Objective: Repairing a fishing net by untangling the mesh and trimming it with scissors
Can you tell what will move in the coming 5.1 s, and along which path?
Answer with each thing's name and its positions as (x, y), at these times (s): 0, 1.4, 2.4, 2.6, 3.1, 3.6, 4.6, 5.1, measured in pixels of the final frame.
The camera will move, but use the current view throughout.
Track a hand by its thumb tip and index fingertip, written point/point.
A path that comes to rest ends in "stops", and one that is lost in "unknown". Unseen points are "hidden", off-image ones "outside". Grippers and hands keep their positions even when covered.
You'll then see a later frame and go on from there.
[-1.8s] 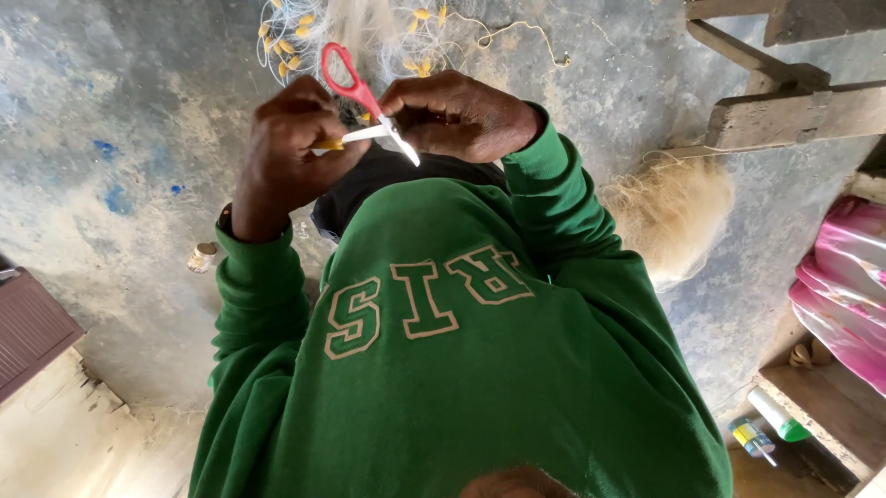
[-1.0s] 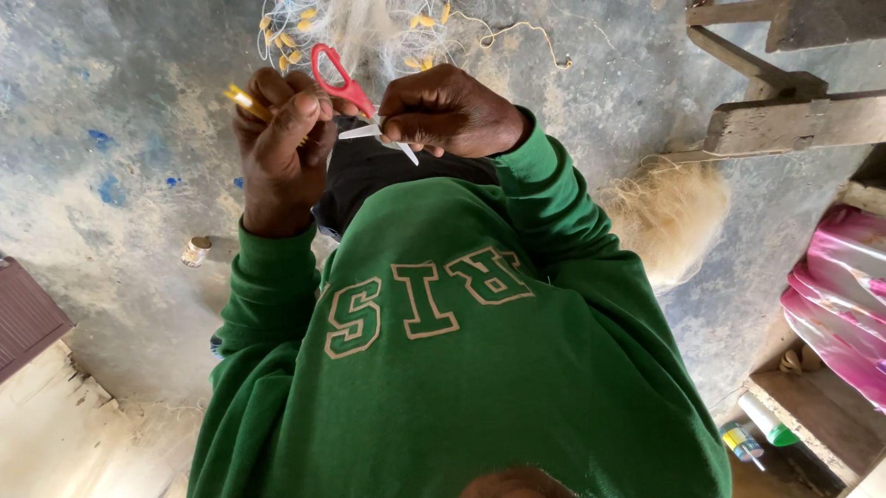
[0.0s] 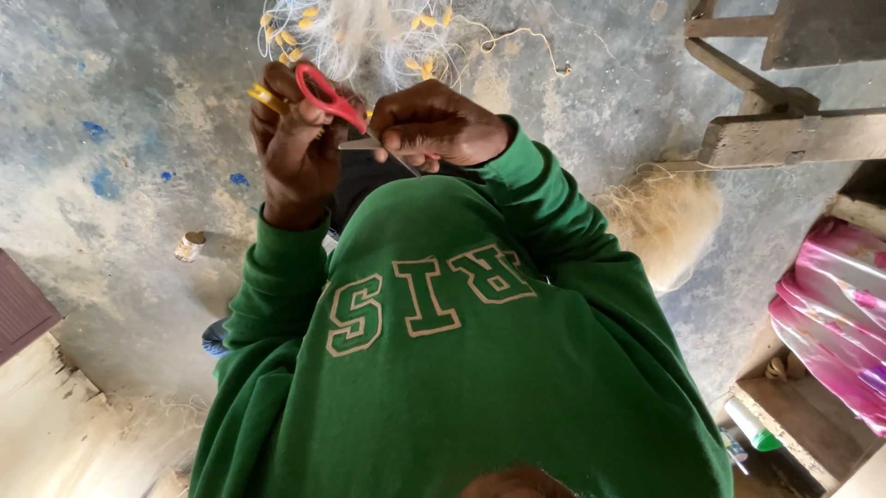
red-handled scissors: (349, 116) (370, 125) (459, 97) (436, 107) (370, 159) hidden hidden hidden
yellow netting needle: (269, 98) (244, 73) (174, 59) (165, 37) (117, 22) (85, 20) outside (62, 2)
white fishing net with yellow floats: (360, 35) (359, 23) outside outside outside (262, 17) (236, 29) (156, 36)
left hand: (339, 100)/(332, 105) (317, 73)/(287, 68) (210, 50)/(204, 58) (201, 33)/(196, 39) (153, 25)/(154, 34) (121, 28)/(122, 35) (134, 10)/(126, 30) outside/(124, 28)
right hand: (386, 144)/(380, 157) (400, 129)/(399, 136) (465, 144)/(452, 112) (433, 156)/(422, 115) (379, 168)/(371, 156) (291, 129)/(304, 131) (234, 145)/(214, 122) (175, 115)/(143, 119)

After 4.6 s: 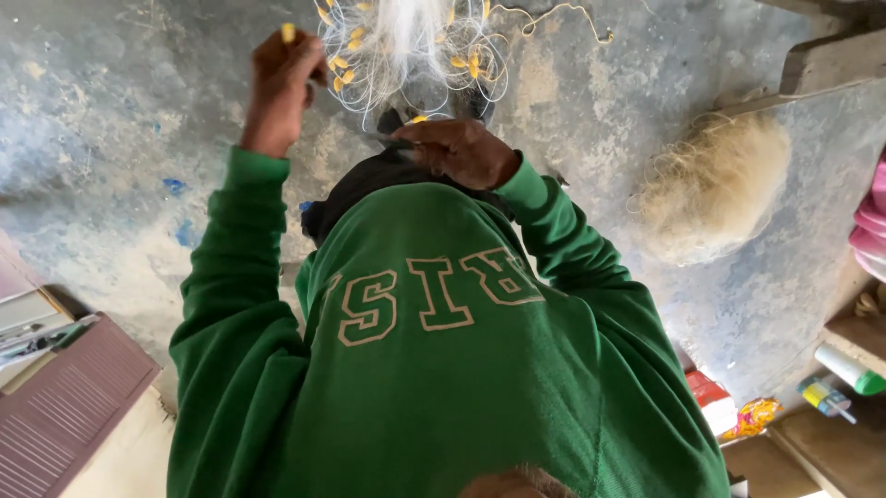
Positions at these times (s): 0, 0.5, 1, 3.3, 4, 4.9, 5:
yellow netting needle: (288, 35) (367, 28) (408, 14) hidden outside outside outside
white fishing net with yellow floats: (407, 44) (437, 43) (452, 45) outside outside outside outside
left hand: (321, 46)/(317, 65) (389, 12)/(398, 45) (427, 15)/(431, 58) unknown
right hand: (414, 152)/(396, 134) (412, 122)/(397, 129) (395, 144)/(389, 146) (830, 20)/(828, 24) outside outside outside

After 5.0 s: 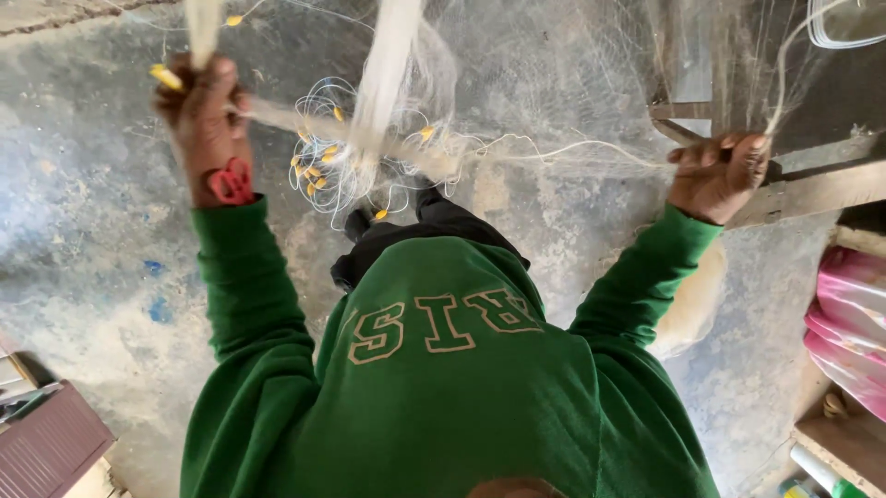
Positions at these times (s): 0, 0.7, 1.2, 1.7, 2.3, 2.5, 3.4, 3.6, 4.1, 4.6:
red-handled scissors: (231, 184) (371, 214) (380, 195) (410, 55) (537, 167) (514, 161) (516, 125) (516, 118) (527, 172) (451, 152)
yellow netting needle: (168, 77) (399, 135) (403, 120) (503, 115) (627, 110) (608, 98) (588, 57) (584, 49) (625, 111) (504, 70)
white fishing net with yellow floats: (377, 111) (389, 105) (383, 91) (458, 115) (411, 79) (403, 70) (428, 25) (415, 68) (401, 78) (397, 97)
left hand: (231, 60)/(218, 68) (423, 131)/(433, 140) (426, 99)/(447, 108) outside (654, 119)/(677, 100) (636, 107)/(656, 94) unknown
right hand: (756, 144)/(725, 146) (557, 136)/(600, 86) (617, 108)/(608, 129) (707, 279)/(689, 269) (616, 132)/(618, 93) (635, 115)/(624, 89) (667, 188)/(663, 194) (656, 159)/(669, 153) (579, 143)/(612, 108) (632, 160)/(630, 177)

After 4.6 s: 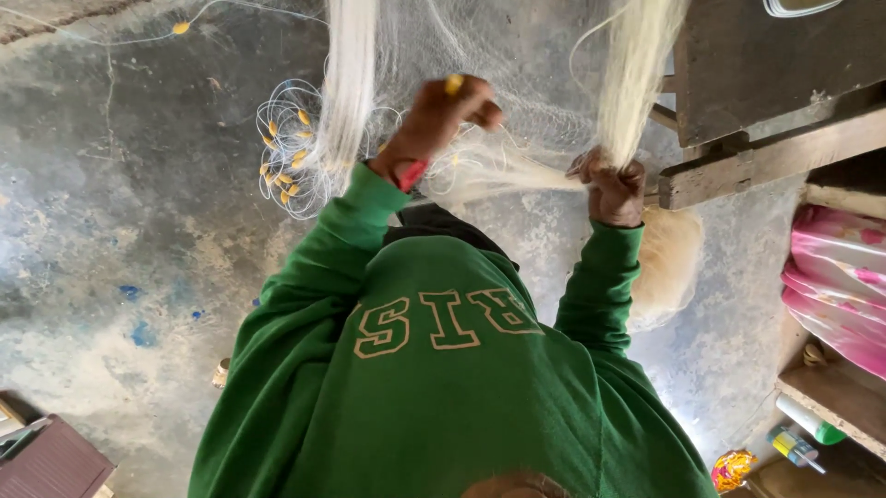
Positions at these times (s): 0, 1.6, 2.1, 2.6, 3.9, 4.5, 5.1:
red-handled scissors: (408, 173) (362, 222) (337, 260) (320, 285) (329, 226) (291, 234) (194, 346)
yellow netting needle: (453, 86) (363, 133) (312, 186) (284, 220) (294, 154) (210, 177) (86, 291)
white fishing net with yellow floats: (349, 118) (348, 82) hidden hidden hidden outside (367, 166)
left hand: (483, 92)/(492, 105) (399, 121)/(409, 122) (341, 163)/(351, 165) (306, 193)/(320, 191) (320, 133)/(330, 135) (238, 147)/(203, 140) (117, 251)/(119, 282)
right hand: (593, 163)/(593, 179) outside unknown

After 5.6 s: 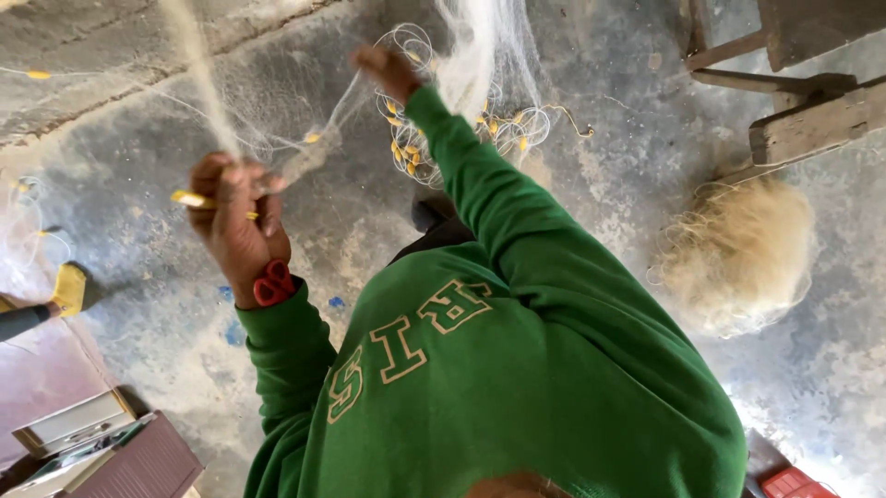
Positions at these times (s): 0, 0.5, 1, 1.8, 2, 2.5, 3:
red-handled scissors: (273, 285) (352, 300) (358, 414) (357, 368) (364, 354) (276, 485) (226, 486)
yellow netting needle: (198, 202) (331, 213) (277, 363) (326, 285) (351, 278) (203, 440) (128, 458)
white fishing net with yellow floats: (468, 76) (472, 113) (518, 151) (480, 159) (473, 159) (466, 199) (453, 198)
left hand: (238, 169)/(231, 163) (368, 206)/(343, 198) (312, 325)/(307, 333) (365, 275)/(351, 272) (386, 273)/(372, 267) (236, 399)/(239, 420) (171, 411)/(143, 419)
right hand: (356, 52)/(354, 57) (354, 285)/(333, 253) (428, 200)/(443, 164) (387, 318)/(374, 298) (375, 333)/(362, 312) (390, 176)/(393, 146) (420, 288)/(428, 283)

